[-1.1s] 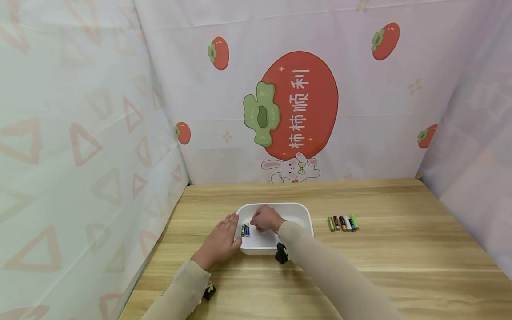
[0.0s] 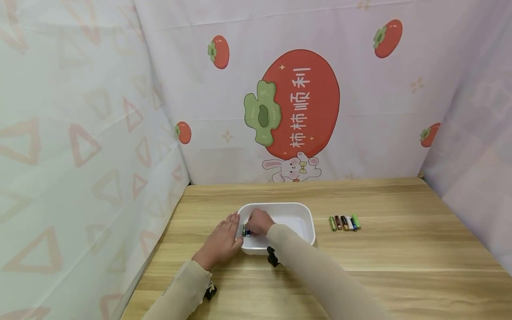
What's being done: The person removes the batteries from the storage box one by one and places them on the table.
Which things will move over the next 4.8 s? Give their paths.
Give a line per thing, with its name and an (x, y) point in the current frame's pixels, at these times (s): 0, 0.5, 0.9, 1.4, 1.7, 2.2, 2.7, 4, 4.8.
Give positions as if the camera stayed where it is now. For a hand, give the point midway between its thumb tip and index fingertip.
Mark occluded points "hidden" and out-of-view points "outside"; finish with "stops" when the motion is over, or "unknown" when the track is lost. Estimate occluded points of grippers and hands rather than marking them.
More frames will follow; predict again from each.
blue and yellow battery: (248, 232) (248, 233) (248, 233) (248, 233) (248, 230) (247, 231) (250, 232) (253, 224) (262, 224)
right hand: (248, 230) (248, 231) (249, 231) (248, 230) (248, 228) (248, 232) (249, 231) (250, 224) (260, 223)

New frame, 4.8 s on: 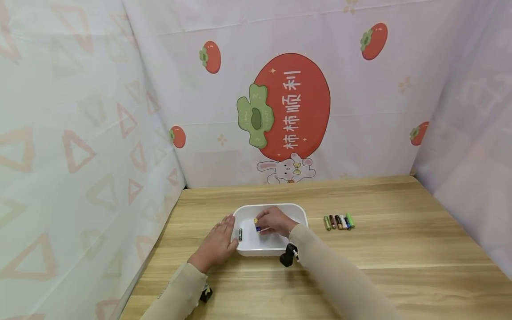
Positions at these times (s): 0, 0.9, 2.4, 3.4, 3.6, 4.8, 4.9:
blue and yellow battery: (257, 225) (270, 223) (293, 216) (315, 216) (319, 215) (347, 220) (351, 215)
right hand: (255, 225) (268, 222) (292, 213) (314, 212) (318, 211) (347, 217) (350, 212)

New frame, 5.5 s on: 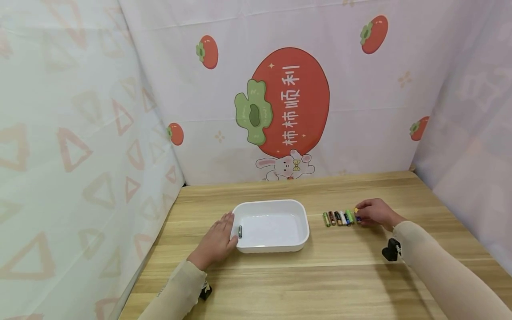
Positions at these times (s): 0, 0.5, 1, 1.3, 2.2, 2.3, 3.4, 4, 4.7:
right hand: (357, 213) (357, 214) (356, 214) (355, 215) (357, 215) (357, 215) (332, 200) (303, 201) (278, 209)

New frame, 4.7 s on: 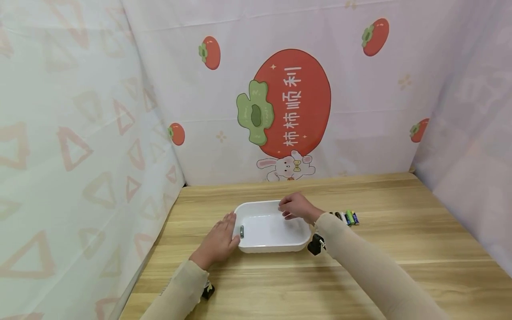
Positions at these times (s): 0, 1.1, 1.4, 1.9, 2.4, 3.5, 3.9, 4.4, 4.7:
right hand: (279, 209) (257, 222) (252, 223) (249, 226) (246, 227) (238, 229) (237, 228) (239, 225) (244, 224)

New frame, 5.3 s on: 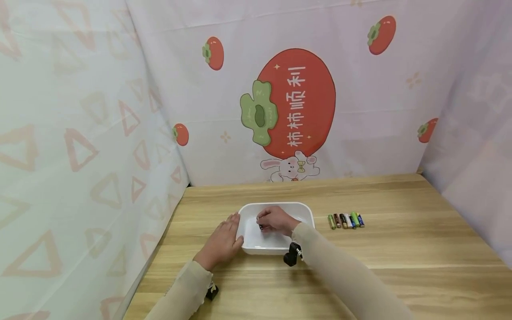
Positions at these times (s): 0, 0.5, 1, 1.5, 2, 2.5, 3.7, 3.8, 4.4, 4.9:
dark green and black battery: (260, 224) (268, 223) (275, 222) (283, 219) (292, 219) (300, 217) (318, 217) (320, 217) (333, 218) (344, 215)
right hand: (256, 222) (265, 223) (272, 221) (280, 218) (289, 217) (298, 214) (317, 214) (319, 214) (331, 215) (343, 210)

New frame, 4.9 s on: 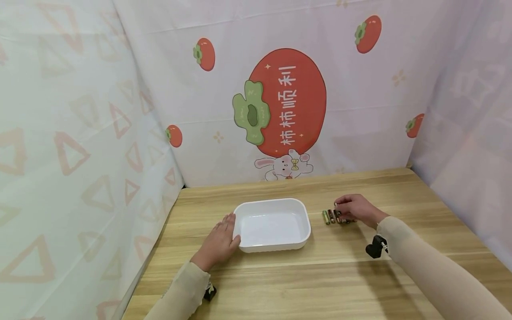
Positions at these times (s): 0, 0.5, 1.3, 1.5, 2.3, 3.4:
dark green and black battery: (337, 210) (345, 210) (355, 210) (357, 210) (358, 213) (359, 215)
right hand: (336, 205) (345, 205) (355, 205) (357, 206) (359, 211) (358, 214)

